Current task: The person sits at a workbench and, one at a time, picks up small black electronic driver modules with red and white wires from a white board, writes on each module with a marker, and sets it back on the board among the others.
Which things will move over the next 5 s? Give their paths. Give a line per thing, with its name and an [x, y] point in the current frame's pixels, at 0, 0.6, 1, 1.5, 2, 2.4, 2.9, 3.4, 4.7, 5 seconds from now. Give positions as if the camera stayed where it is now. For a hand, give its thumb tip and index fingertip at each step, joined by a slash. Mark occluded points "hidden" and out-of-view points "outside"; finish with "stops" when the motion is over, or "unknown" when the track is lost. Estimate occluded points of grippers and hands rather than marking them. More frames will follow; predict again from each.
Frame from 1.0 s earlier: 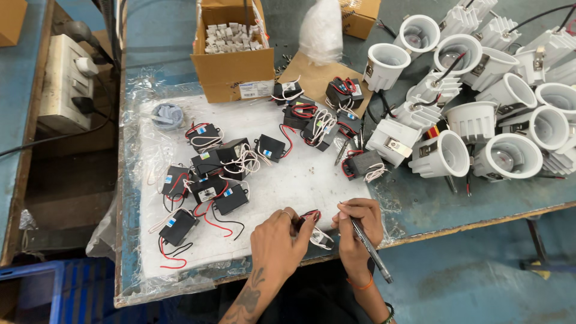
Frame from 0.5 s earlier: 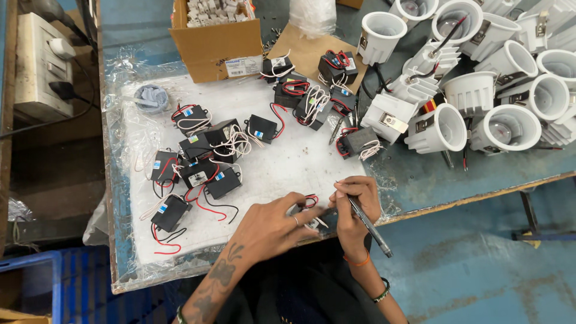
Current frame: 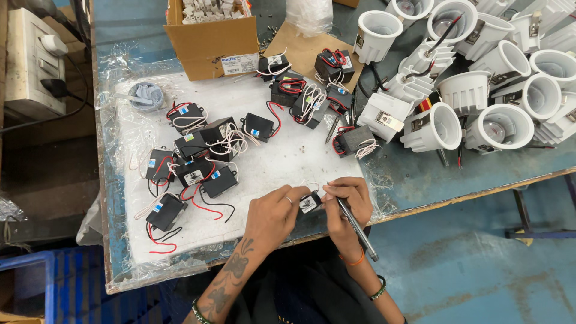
black driver module with red and white wires: [310, 203] [303, 206] [289, 207] stops
black marker pen: [357, 229] [358, 229] [341, 233] [332, 237] stops
left hand: [299, 197]/[307, 190] [303, 216]/[297, 195] [288, 218]/[285, 198] stops
right hand: [330, 191]/[326, 189] [330, 191]/[327, 189] [310, 207]/[313, 204] [296, 214]/[302, 216] stops

